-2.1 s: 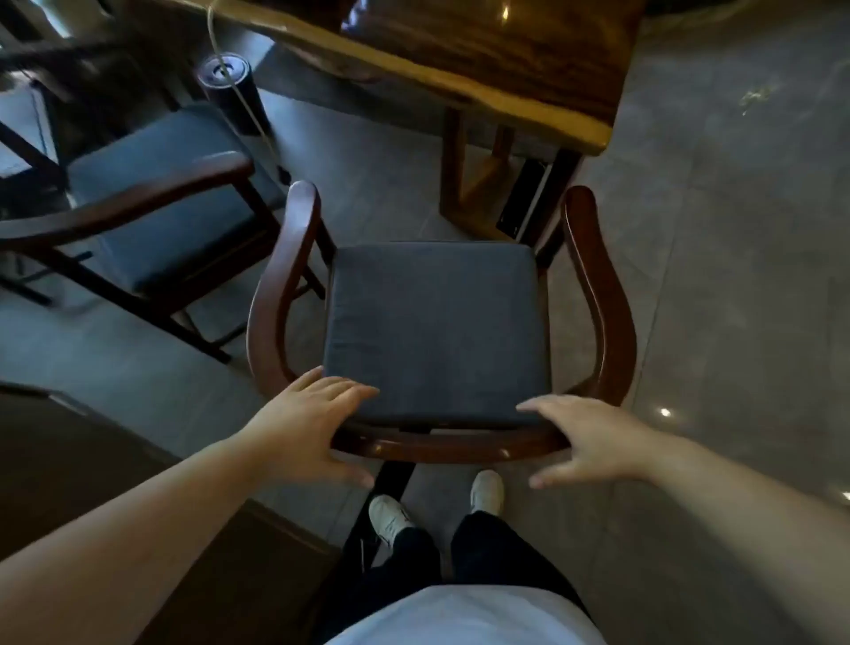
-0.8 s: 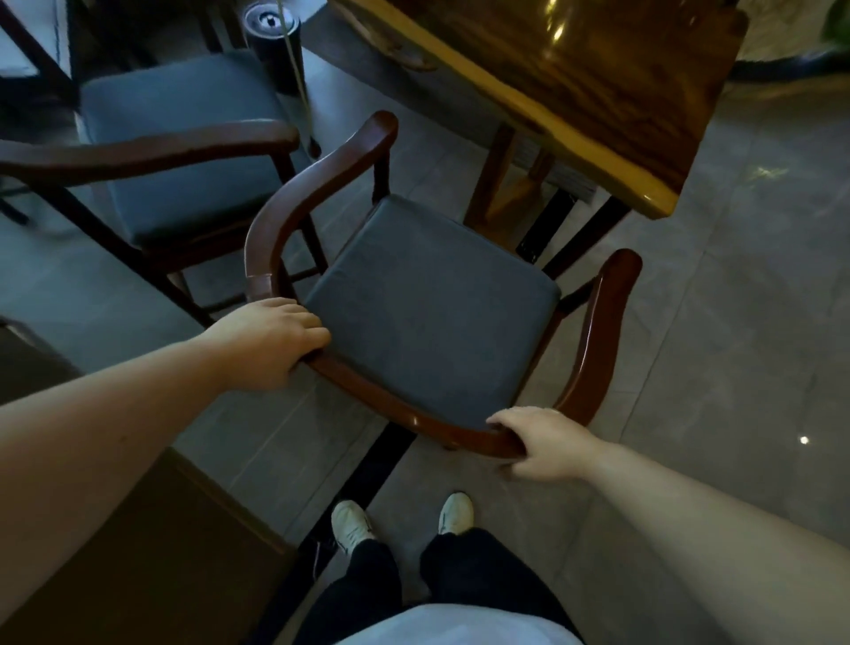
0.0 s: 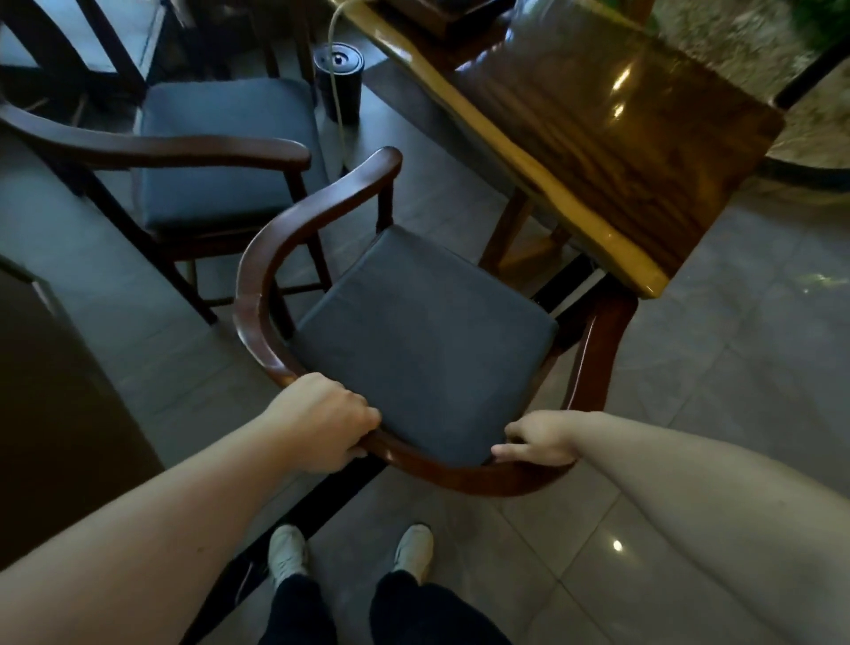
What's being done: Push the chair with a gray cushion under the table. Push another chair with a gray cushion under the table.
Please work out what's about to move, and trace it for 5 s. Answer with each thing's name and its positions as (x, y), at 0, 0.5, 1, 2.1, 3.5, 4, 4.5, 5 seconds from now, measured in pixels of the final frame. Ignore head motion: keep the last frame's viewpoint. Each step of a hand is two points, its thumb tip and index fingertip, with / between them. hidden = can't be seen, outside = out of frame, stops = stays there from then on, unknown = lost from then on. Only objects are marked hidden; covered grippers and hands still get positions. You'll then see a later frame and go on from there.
wooden armchair with gray cushion: (425, 343) (432, 342) (427, 338) (418, 283) stops
wooden armchair with gray cushion: (228, 154) (228, 154) (228, 154) (228, 154) (228, 154) (217, 130) (233, 112) (166, 34)
left hand: (366, 450)/(360, 434) (365, 442)/(374, 421) (311, 386)/(321, 386) (270, 232)/(296, 180) (17, 130)/(52, 82) (2, 121)/(22, 117) (119, 142)/(124, 134) outside
right hand: (488, 449)/(507, 444) (492, 442)/(506, 437) (388, 481)/(408, 424) (306, 275)/(343, 219) (134, 171)/(136, 131) (170, 174)/(165, 155) (266, 171)/(261, 166) (168, 84)/(177, 56)

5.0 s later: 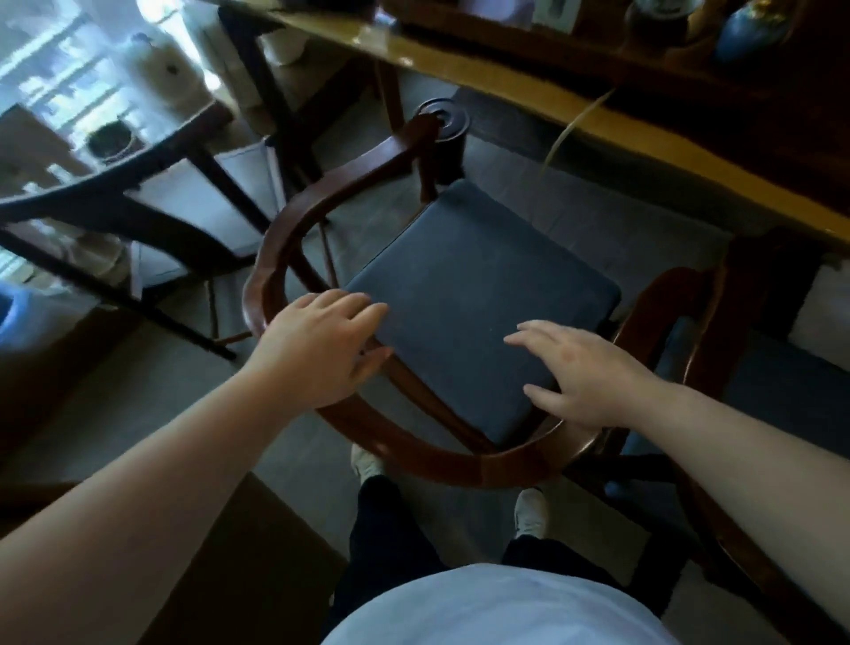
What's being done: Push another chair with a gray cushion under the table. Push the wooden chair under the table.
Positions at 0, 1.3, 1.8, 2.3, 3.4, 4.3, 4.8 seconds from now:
wooden armchair with gray cushion: (481, 306) (450, 293) (477, 290) (489, 284) (520, 265) stops
left hand: (387, 352)/(384, 307) (274, 361)/(296, 354) (325, 362)/(342, 350) (345, 354)/(356, 343) (301, 302)/(324, 256) (139, 225)/(105, 176) (42, 186)/(12, 147)
right hand: (521, 384)/(505, 331) (440, 490)/(430, 462) (497, 466)/(480, 441) (521, 453)/(501, 427) (368, 330)/(387, 250) (224, 236)/(209, 179) (133, 191)/(124, 145)

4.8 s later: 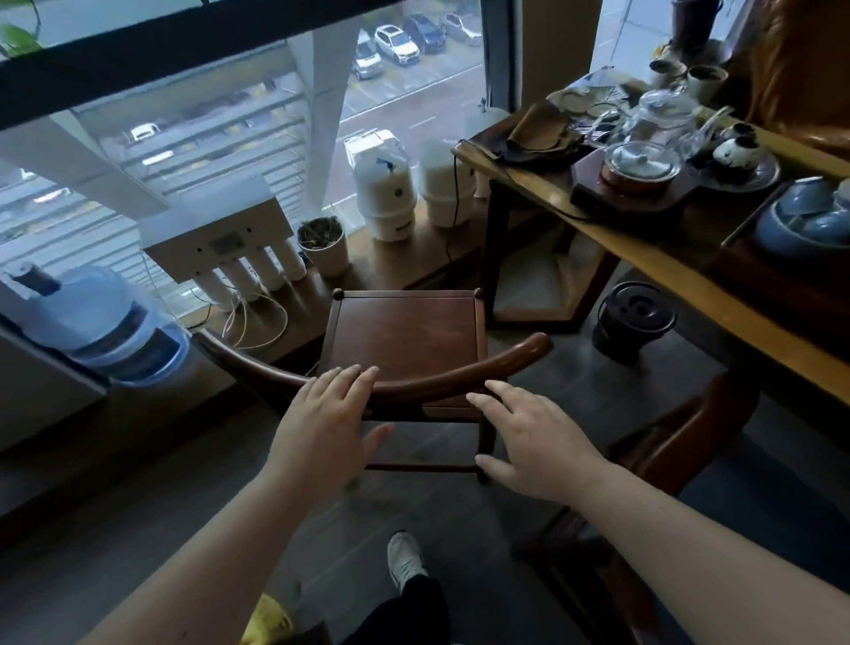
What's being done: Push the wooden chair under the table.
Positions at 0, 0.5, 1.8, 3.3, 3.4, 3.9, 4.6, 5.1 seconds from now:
wooden chair with bare seat: (405, 348) (403, 351) (405, 353) (444, 364) (446, 364) (473, 372) (493, 374) (514, 379)
left hand: (390, 427)/(371, 368) (344, 399)/(337, 346) (307, 401)/(312, 398) (297, 372)/(304, 374) (297, 356)/(302, 359) (329, 327)/(330, 328) (359, 348)/(375, 330) (390, 340)/(410, 328)
right hand: (472, 453)/(471, 386) (429, 413)/(430, 375) (442, 411)/(445, 405) (374, 402)/(429, 434) (365, 395)/(419, 433) (366, 381)/(411, 433) (423, 428)/(454, 441) (450, 430)/(480, 449)

